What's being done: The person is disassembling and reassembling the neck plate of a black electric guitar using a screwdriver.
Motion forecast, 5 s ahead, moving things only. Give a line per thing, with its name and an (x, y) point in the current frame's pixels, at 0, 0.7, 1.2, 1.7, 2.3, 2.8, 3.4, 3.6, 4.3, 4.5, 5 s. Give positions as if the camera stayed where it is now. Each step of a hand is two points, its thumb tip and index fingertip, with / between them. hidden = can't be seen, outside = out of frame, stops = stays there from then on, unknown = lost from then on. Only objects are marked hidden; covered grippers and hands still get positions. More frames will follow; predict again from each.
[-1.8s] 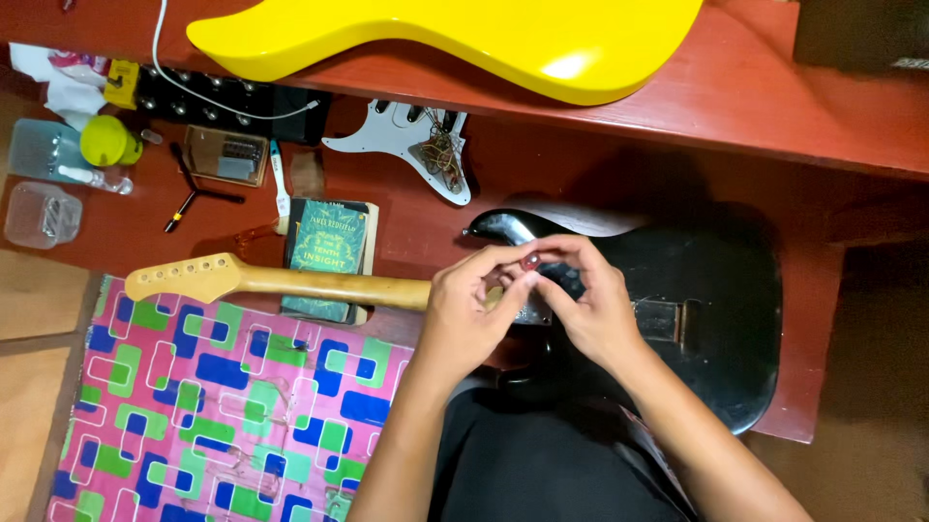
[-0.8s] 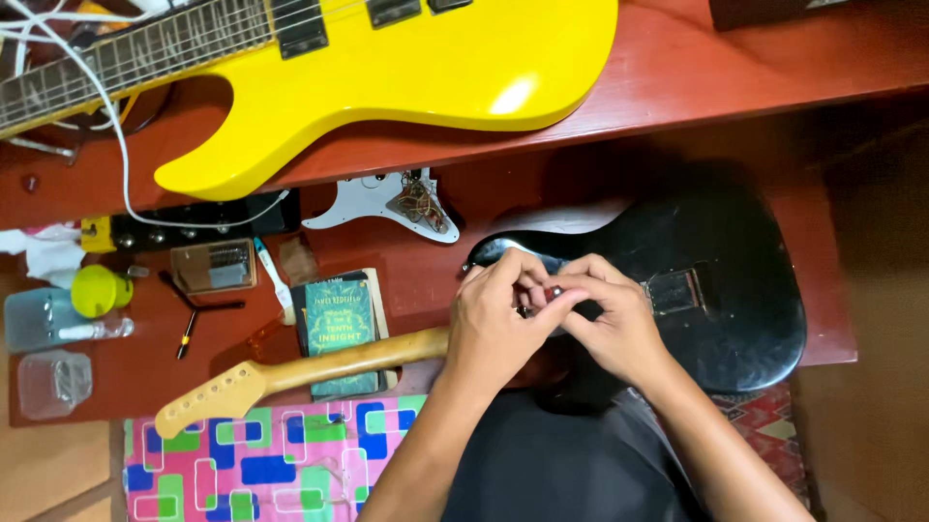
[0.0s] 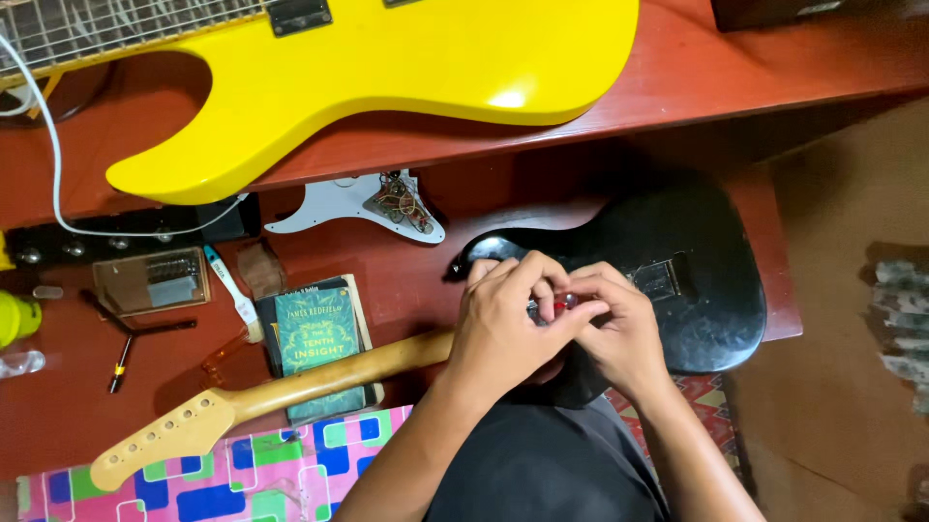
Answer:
red-handled screwdriver: (560, 306) (566, 292) (548, 280) (541, 271) (570, 322) (597, 285) (578, 292) (578, 292) (557, 289) (555, 287) (551, 277)
left hand: (588, 308)/(564, 291) (527, 318)/(531, 296) (534, 318)/(531, 309) (535, 313)/(527, 307) (539, 314)/(536, 308) (534, 309)/(530, 313) (531, 315)/(528, 316) (529, 316)/(528, 314) (535, 317)/(530, 308) (536, 315)/(532, 306) (535, 315)/(527, 313)
right hand: (553, 309)/(560, 296) (579, 303)/(567, 282) (565, 285)/(544, 264) (567, 278)/(537, 255) (582, 282)/(560, 252) (628, 260)/(608, 254) (612, 283)/(597, 275) (610, 287)/(598, 277) (583, 288)/(562, 255) (559, 298)/(559, 281) (561, 288)/(554, 272)

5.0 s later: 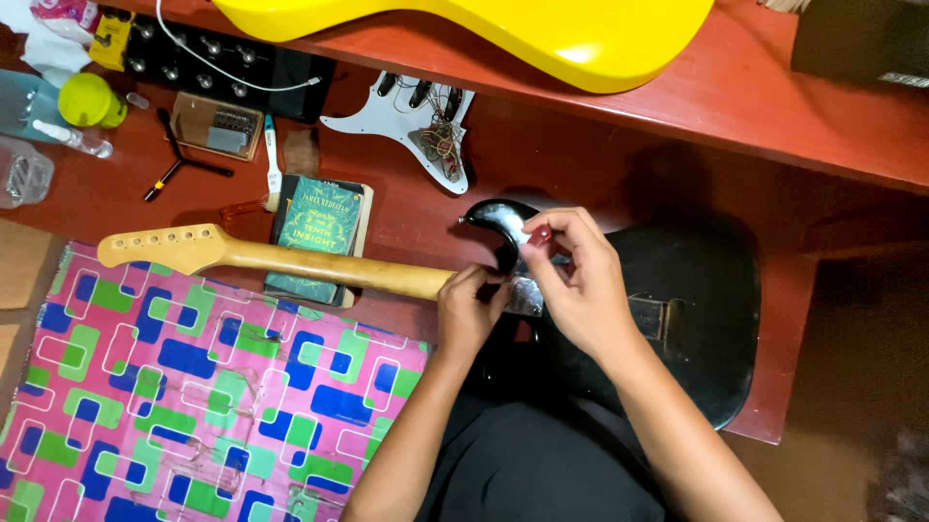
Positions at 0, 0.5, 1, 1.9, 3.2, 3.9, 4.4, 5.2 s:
red-handled screwdriver: (533, 246) (526, 250) (531, 256) (535, 251) (541, 252) (530, 246) (579, 231) (291, 282)
long metal screw: hidden hidden hidden hidden hidden hidden (528, 273) (180, 295)
left hand: (511, 287)/(504, 281) (510, 286)/(505, 277) (512, 282)/(508, 273) (512, 285)/(512, 272) (511, 284)/(509, 273) (512, 281)/(515, 271) (529, 274)/(533, 265) (178, 302)/(212, 289)
right hand: (527, 244)/(527, 227) (507, 248)/(519, 224) (512, 251)/(519, 238) (524, 246)/(529, 215) (520, 242)/(532, 234) (525, 241)/(526, 220) (613, 209)/(598, 178) (319, 278)/(340, 268)

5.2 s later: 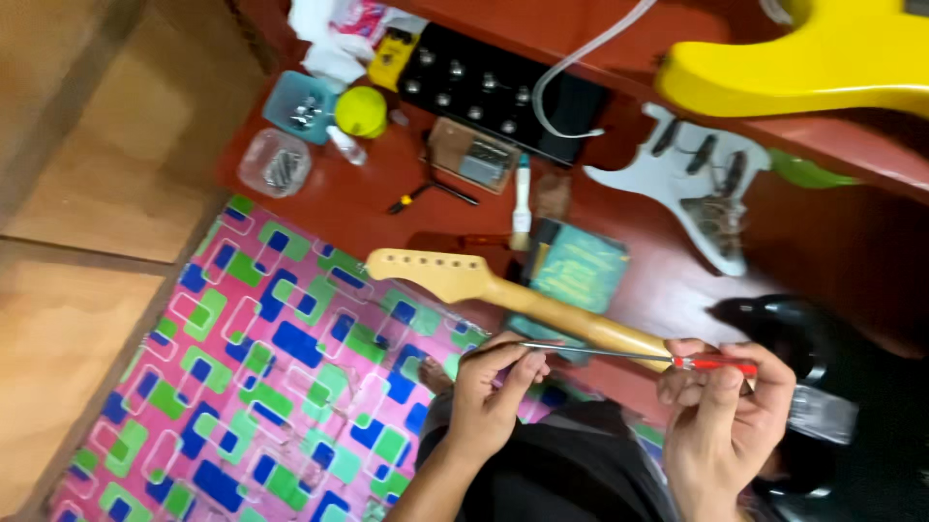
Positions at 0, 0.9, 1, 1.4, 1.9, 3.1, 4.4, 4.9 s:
red-handled screwdriver: (660, 358) (228, 165) (214, 141) (237, 131) (240, 194) (869, 500) (889, 432) (917, 443)
long metal screw: (531, 344) (234, 156) (236, 149) (259, 134) hidden hidden hidden hidden
left hand: (538, 353)/(560, 344) (233, 166)/(252, 157) (240, 159)/(259, 154) (260, 133)/(260, 155) (225, 185)/(260, 180) (774, 426)/(788, 414) outside/(927, 429) outside
right hand: (735, 372)/(731, 359) (228, 183)/(245, 173) (217, 153)/(226, 143) (243, 135)/(255, 130) (235, 199)/(267, 208) outside (834, 440)/(890, 425) (862, 429)/(878, 421)

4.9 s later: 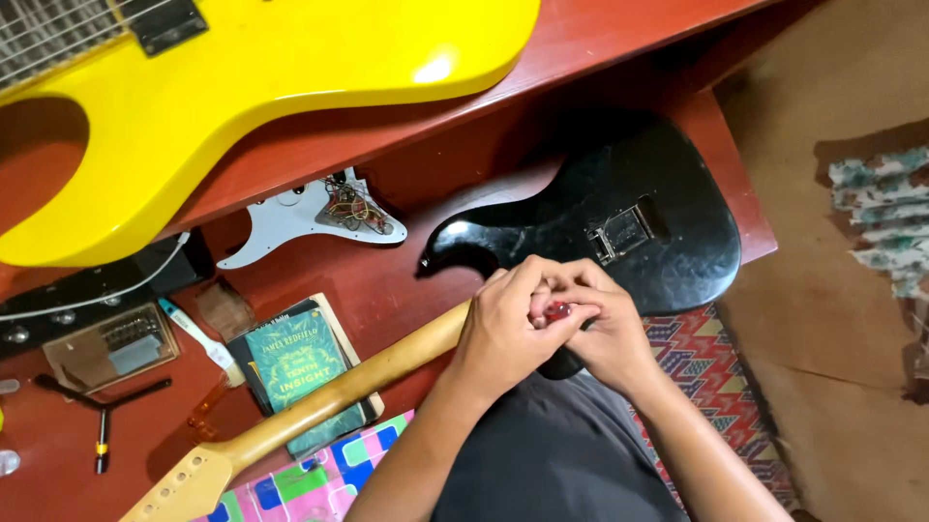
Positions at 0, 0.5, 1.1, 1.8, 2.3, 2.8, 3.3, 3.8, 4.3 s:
red-handled screwdriver: (555, 312) (549, 289) (537, 300) (546, 302) (554, 308) (556, 308) (554, 304) (560, 301) (566, 304)
left hand: (583, 311)/(570, 285) (565, 295)/(564, 278) (563, 299)/(539, 291) (568, 304)/(544, 294) (581, 314)/(560, 297) (576, 310)/(583, 293) (576, 309)/(561, 302) (590, 306)/(564, 293) (600, 315)/(596, 277)
right hand: (534, 318)/(535, 305) (550, 298)/(546, 268) (526, 311)/(523, 287) (544, 319)/(536, 288) (557, 313)/(544, 296) (559, 307)/(555, 262) (558, 316)/(549, 282) (556, 316)/(549, 284) (566, 307)/(564, 286)

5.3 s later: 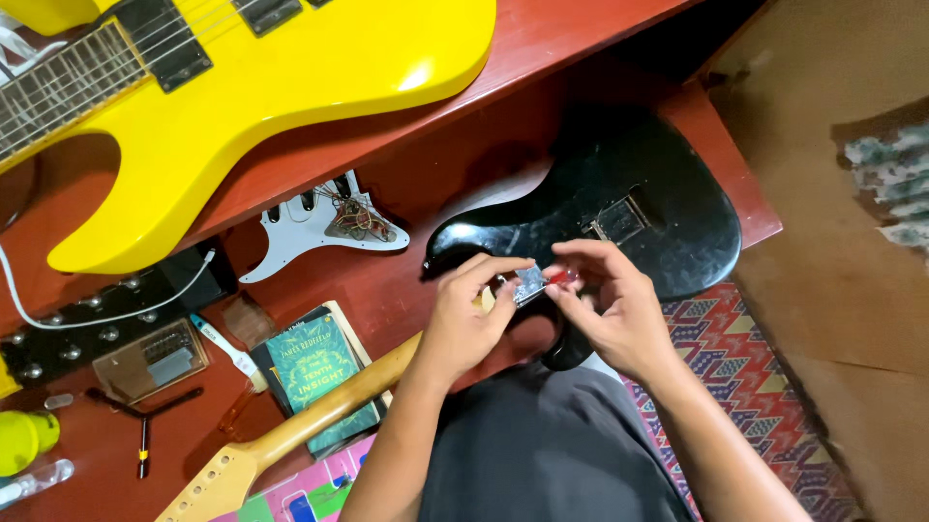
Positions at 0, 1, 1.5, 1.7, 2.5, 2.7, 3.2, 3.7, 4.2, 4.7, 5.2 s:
left hand: (514, 282)/(533, 262) (523, 310)/(526, 300) stops
right hand: (549, 291)/(554, 244) (545, 280)/(546, 236) (549, 263)/(548, 237) (539, 269)/(547, 256) (557, 263)/(556, 241) (546, 268)/(556, 255) (534, 278)/(544, 256) (537, 272)/(544, 258) (534, 276)/(541, 244) (537, 273)/(541, 222) (523, 270)/(534, 229)

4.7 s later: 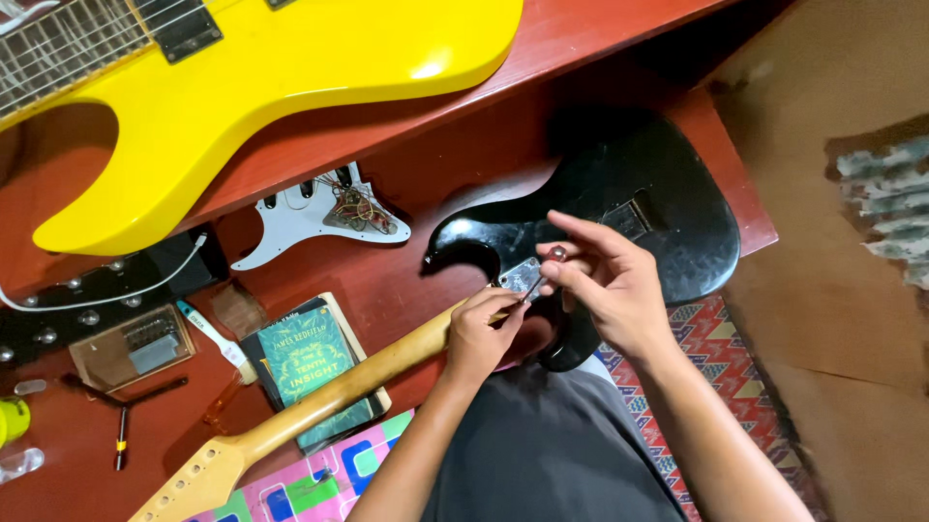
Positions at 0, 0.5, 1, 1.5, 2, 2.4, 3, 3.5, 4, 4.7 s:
red-handled screwdriver: (546, 271) (549, 267) (547, 270) (548, 261) (579, 234) (578, 243) (575, 246) (570, 241) (571, 233) (554, 242)
long metal screw: (523, 302) (522, 299) (524, 299) (519, 301) (397, 303) stops
left hand: (527, 302)/(528, 299) (524, 303)/(527, 300) (526, 297)/(521, 302) (531, 294)/(523, 298) (403, 300)/(400, 301) (396, 306)/(388, 304) (397, 305)/(389, 303) (388, 302)/(370, 292) (578, 233)/(584, 210) (578, 240)/(567, 226)
right hand: (545, 271)/(551, 219) (531, 267)/(544, 226) (540, 273)/(540, 245) (542, 268)/(534, 224) (598, 214)/(583, 217) (596, 229)/(583, 229) (594, 230)/(583, 231) (570, 235)/(576, 198) (567, 238)/(569, 229) (548, 248)/(543, 238)

